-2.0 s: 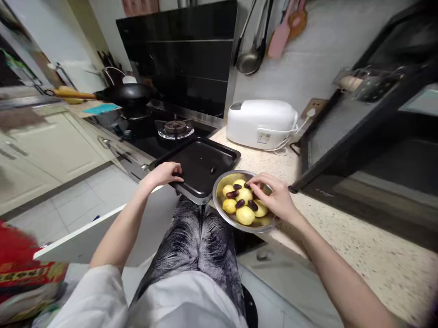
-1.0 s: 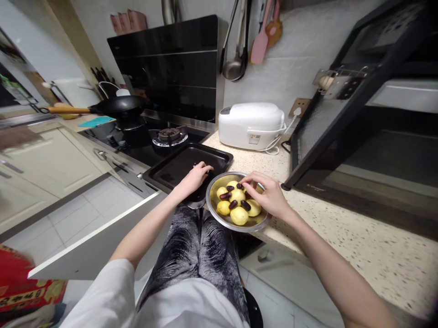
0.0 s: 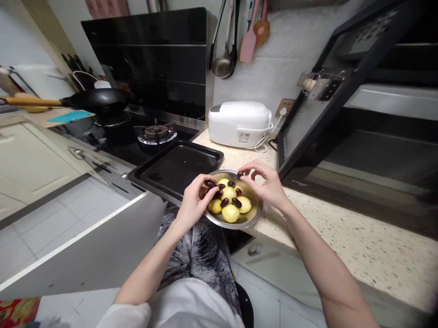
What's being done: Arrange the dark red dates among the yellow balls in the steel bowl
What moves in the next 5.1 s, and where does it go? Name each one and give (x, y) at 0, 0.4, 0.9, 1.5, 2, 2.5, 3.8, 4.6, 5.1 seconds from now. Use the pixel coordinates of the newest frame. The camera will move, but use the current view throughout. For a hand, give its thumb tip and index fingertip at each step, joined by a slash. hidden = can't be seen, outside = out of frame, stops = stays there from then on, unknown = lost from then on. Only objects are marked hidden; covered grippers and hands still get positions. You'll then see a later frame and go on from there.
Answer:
dark red date: (210, 184) (213, 194) (216, 197) hidden hidden hidden hidden hidden hidden
left hand: (217, 187)/(218, 184) (218, 195)/(221, 192) (223, 201)/(222, 191) (231, 204)/(233, 190) (228, 205)/(226, 202) (227, 206)/(226, 202) (222, 179)/(231, 175) (217, 182)/(232, 178) (215, 179)/(228, 175)
right hand: (241, 176)/(239, 174) (241, 191)/(239, 189) (237, 189)/(238, 189) (232, 201)/(233, 195) (239, 182)/(238, 180) (239, 184)/(237, 184) (238, 185)/(235, 185) (238, 185)/(234, 185) (238, 181)/(236, 183)

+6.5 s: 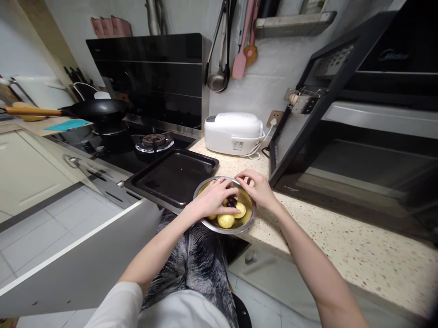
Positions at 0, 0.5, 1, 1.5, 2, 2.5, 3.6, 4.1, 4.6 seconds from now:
bunch of dark red dates: (231, 200) (232, 201) (233, 203) (235, 197) (234, 199) (202, 175) hidden (148, 182) (148, 182)
left hand: (241, 213)/(237, 198) (240, 215)/(237, 199) (242, 213)/(237, 205) (240, 206)/(234, 203) (241, 203)/(233, 205) (211, 175)/(202, 180) (168, 178)/(166, 173) (209, 206)/(206, 204) (215, 193)/(220, 187)
right hand: (237, 178)/(235, 181) (237, 180)/(235, 182) (238, 180)/(235, 183) (235, 179)/(233, 182) (236, 176)/(234, 180) (231, 179)/(229, 183) (230, 187)/(228, 188) (237, 200)/(236, 199) (223, 213)/(218, 211)

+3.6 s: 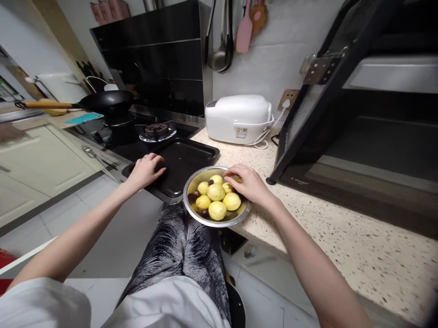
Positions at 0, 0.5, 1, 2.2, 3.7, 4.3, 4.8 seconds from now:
steel bowl: (217, 197) (215, 197) (215, 197) (215, 197) (220, 171) (194, 159) (174, 150)
left hand: (165, 168)/(164, 163) (201, 197)/(199, 195) (209, 184)/(215, 177) (152, 163)/(156, 164) (216, 180)/(214, 159) unknown
right hand: (226, 178)/(224, 180) (233, 192)/(232, 191) (212, 205)/(208, 203) (165, 167)/(163, 167) (241, 157)/(248, 168) unknown

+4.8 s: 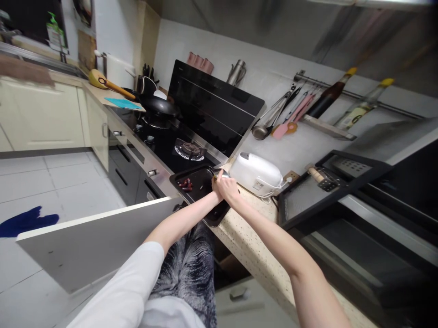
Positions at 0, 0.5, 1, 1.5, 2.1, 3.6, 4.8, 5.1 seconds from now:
steel bowl: (221, 180) (222, 183) (224, 179) (241, 180) (252, 217) (248, 235) stops
yellow ball: hidden hidden hidden hidden hidden (240, 215) (239, 225) (240, 226)
left hand: (221, 174)/(223, 171) (224, 179)/(216, 177) (218, 180)/(208, 176) (213, 186)/(210, 176) (213, 189)/(214, 185) (237, 220)/(247, 207) (203, 191)/(209, 183) (215, 195)/(216, 187)
right hand: (220, 181)/(221, 171) (225, 181)/(228, 170) (233, 181)/(231, 169) (253, 181)/(254, 170) (270, 215)/(268, 220) (237, 222)/(235, 207) (244, 228)/(238, 220) (244, 228)/(239, 220)

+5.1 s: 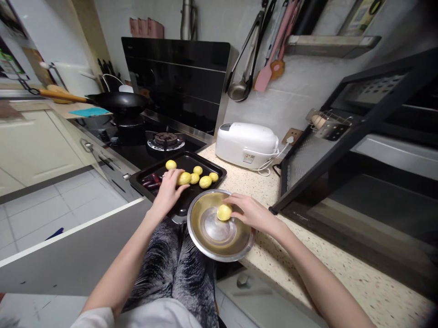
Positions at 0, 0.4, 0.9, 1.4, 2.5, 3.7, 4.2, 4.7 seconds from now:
yellow ball: (224, 212) (225, 213) (224, 212) (223, 211) (225, 211) (230, 219) (230, 228) (230, 228)
yellow ball: (184, 179) (211, 207) (214, 212) (212, 209) (214, 207) (214, 229) stops
yellow ball: (205, 182) (205, 182) (205, 182) (205, 182) (205, 182) (211, 187) (224, 207) (227, 210)
left hand: (188, 184)/(187, 175) (217, 215)/(218, 196) (218, 219)/(218, 207) (212, 212)/(217, 203) (218, 210)/(224, 200) (214, 195)/(217, 182) (225, 217)/(230, 200) (221, 223)/(220, 221)
right hand: (229, 214)/(221, 206) (231, 215)/(221, 207) (231, 214)/(220, 206) (230, 214)/(220, 205) (229, 212)/(220, 202) (223, 218)/(216, 208) (221, 211)/(218, 195) (229, 214)/(223, 207)

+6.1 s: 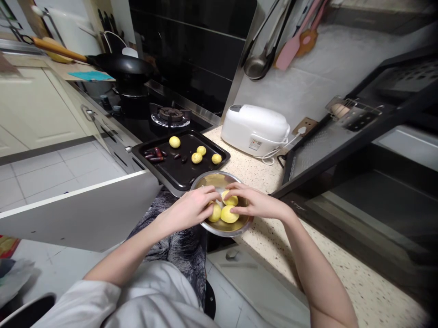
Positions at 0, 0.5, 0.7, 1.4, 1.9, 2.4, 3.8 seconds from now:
yellow ball: (214, 213) (214, 212) (215, 212) (209, 202) stops
yellow ball: (196, 158) (196, 158) (196, 158) (196, 157) (204, 164) (220, 211) (217, 217)
left hand: (214, 204)/(221, 203) (220, 202)/(222, 203) (220, 205)/(221, 205) (197, 165)/(204, 156) (208, 171)/(209, 161) (222, 221)/(233, 215) (216, 161)/(224, 158)
right hand: (230, 211)/(224, 203) (229, 203)/(233, 203) (229, 202)/(228, 202) (230, 207)/(225, 200) stops

